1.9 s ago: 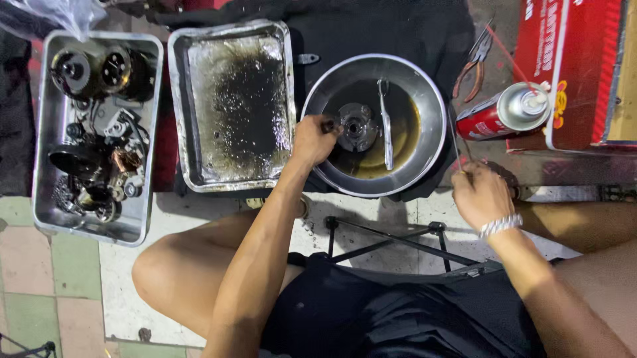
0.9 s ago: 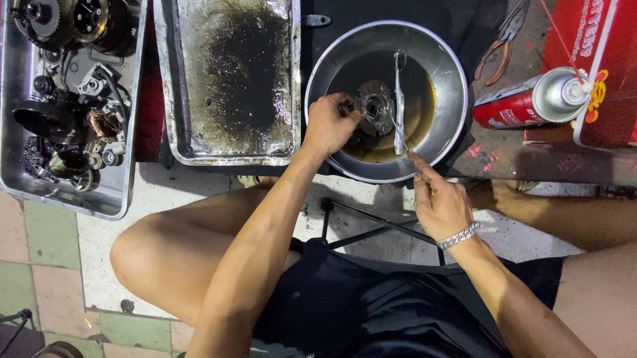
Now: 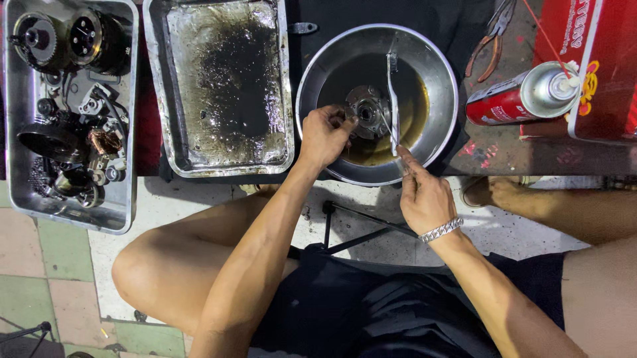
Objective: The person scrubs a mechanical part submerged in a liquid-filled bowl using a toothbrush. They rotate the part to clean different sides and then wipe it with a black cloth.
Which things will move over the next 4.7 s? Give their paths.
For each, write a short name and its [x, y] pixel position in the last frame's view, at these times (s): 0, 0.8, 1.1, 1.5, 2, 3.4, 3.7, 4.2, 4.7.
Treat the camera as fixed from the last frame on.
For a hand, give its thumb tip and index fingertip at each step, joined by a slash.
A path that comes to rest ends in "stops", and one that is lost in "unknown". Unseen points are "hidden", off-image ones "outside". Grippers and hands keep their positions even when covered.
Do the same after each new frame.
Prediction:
round metal clutch part: [365, 112] [367, 111] [368, 111] [374, 120] stops
yellow-handled screwdriver: [395, 142] [400, 143] [400, 140] [393, 139] [400, 152] [405, 144] [413, 140] [405, 144] [406, 141]
left hand: [355, 119]/[352, 118] [354, 118]/[348, 118] [354, 119]/[348, 117] [360, 129]/[358, 124] [368, 134]/[362, 134] stops
right hand: [407, 171]/[401, 145] [413, 172]/[405, 147] [411, 166]/[401, 140] [403, 162]/[397, 135] [406, 176]/[404, 149] [416, 162]/[410, 142] [421, 160]/[416, 139] [413, 165]/[407, 144] [417, 163]/[409, 142]

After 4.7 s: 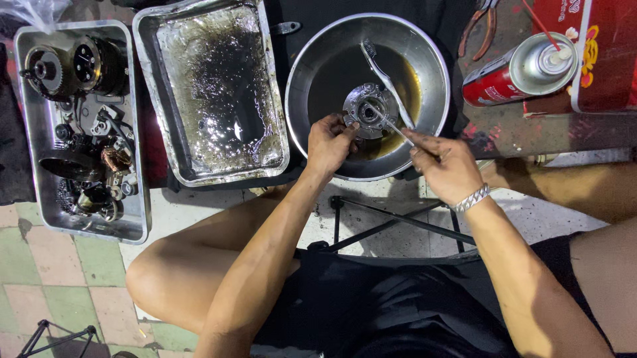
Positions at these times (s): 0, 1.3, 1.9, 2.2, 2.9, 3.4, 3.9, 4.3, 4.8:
yellow-handled screwdriver: [399, 131] [399, 134] [401, 125] [404, 127] [398, 118] [395, 120] [399, 112] [393, 113] [391, 121]
left hand: [357, 126]/[355, 127] [354, 123]/[353, 117] [356, 123]/[353, 117] [353, 119]/[351, 113] [352, 119]/[349, 114] [352, 117]/[351, 112] [347, 118]/[344, 106] [333, 111]/[326, 102] [333, 110]/[333, 101]
right hand: [412, 153]/[403, 132] [427, 152]/[408, 138] [419, 146]/[406, 126] [421, 149]/[410, 127] [419, 141]/[404, 122] [423, 133]/[400, 122] [429, 117]/[410, 114] [423, 126]/[396, 112] [424, 133]/[400, 120]

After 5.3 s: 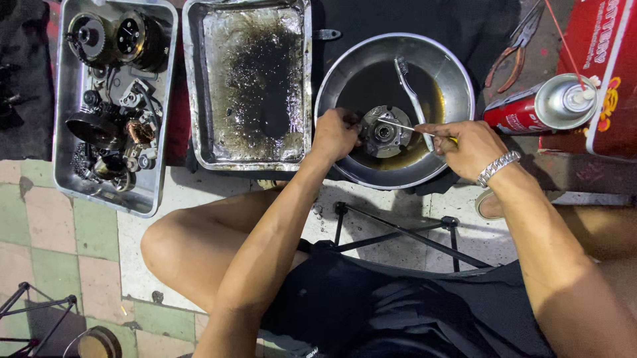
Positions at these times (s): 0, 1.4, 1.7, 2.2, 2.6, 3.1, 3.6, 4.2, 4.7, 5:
yellow-handled screwdriver: [415, 129] [458, 114] [453, 111] [440, 112] [437, 120] [438, 107] [411, 115] stops
thin metal gasket ring: hidden hidden hidden hidden [378, 94] [378, 98] [372, 111] [393, 151] [421, 211] [419, 211]
small black cloth: hidden [435, 179] [435, 179] [435, 179] [435, 179] [435, 179] [435, 179] [415, 173] [420, 246] [405, 265]
left hand: [358, 128]/[357, 121] [366, 111]/[364, 102] [375, 144]/[373, 140] [379, 129]/[377, 117] [362, 111]/[359, 103] [355, 114]/[353, 100] [352, 113]/[353, 101] [370, 159]/[369, 145] [397, 210]/[399, 197] [396, 212]/[399, 200]
right hand: [439, 143]/[417, 128] [464, 139]/[462, 113] [462, 137]/[459, 110] [452, 140]/[449, 119] [448, 146]/[450, 123] [452, 140]/[454, 114] [467, 136]/[469, 119] [415, 187]/[426, 178] [446, 212]/[437, 200] [449, 221]/[432, 217]

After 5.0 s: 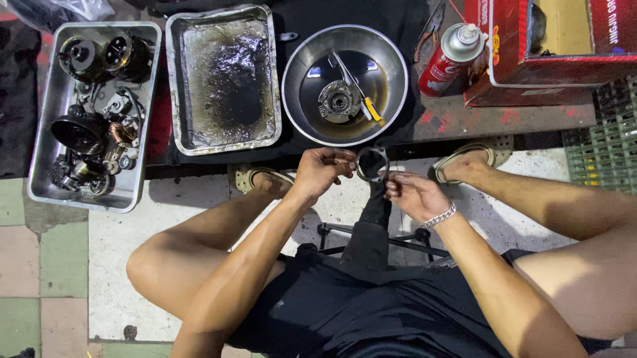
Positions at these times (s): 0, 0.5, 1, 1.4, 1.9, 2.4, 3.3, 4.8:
thin metal gasket ring: [372, 164] [367, 168] [364, 163] [365, 168] [367, 172] [358, 194] [362, 186] [356, 153]
small black cloth: [370, 227] [369, 207] [376, 199] [377, 195] [375, 196] [368, 186] [373, 184] [362, 182]
left hand: [352, 167]/[354, 157] [347, 170]/[349, 161] [346, 165]/[348, 157] [349, 168]/[349, 162] [353, 171]/[353, 166] [345, 186]/[349, 179] [349, 177]/[353, 171] [351, 168]/[353, 169]
right hand: [401, 177]/[388, 178] [365, 211]/[378, 202] [387, 187]/[387, 190] [391, 187]/[384, 174] [386, 175]/[379, 172] [367, 191]/[373, 179] [378, 178]/[377, 177] [369, 173]/[366, 165]

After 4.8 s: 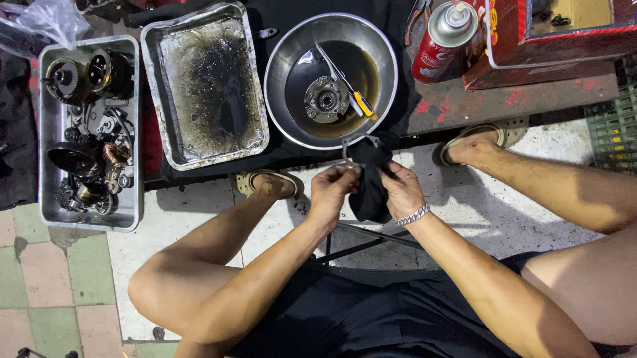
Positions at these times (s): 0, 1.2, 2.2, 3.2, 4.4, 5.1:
thin metal gasket ring: [360, 151] [369, 164] [365, 153] [366, 150] [577, 26] [577, 26]
small black cloth: [370, 181] [399, 173] [374, 181] [370, 181] [367, 196] [390, 173]
left hand: [356, 169]/[358, 170] [367, 182]/[365, 186] [350, 158]/[351, 162] [359, 168]/[359, 169] [427, 31]/[415, 39] [304, 118]/[303, 116]
right hand: [377, 171]/[373, 162] [408, 150]/[402, 149] [378, 168]/[372, 162] [376, 168]/[371, 166] [381, 165]/[373, 167] [369, 125]/[371, 119]

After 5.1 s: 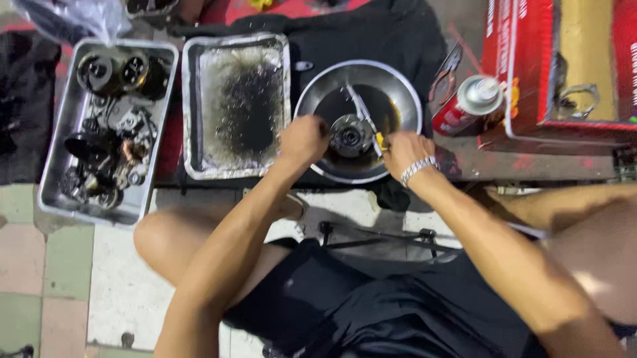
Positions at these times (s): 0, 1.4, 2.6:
round metal clutch part: [349, 136] [332, 136] [331, 124]
white toothbrush: [362, 116] [345, 118] [328, 120]
left hand: [327, 135]/[326, 133] [325, 138]/[320, 147] [322, 135]/[321, 137]
right hand: [385, 150]/[386, 146] [383, 144]/[385, 146] [364, 178]/[355, 155]

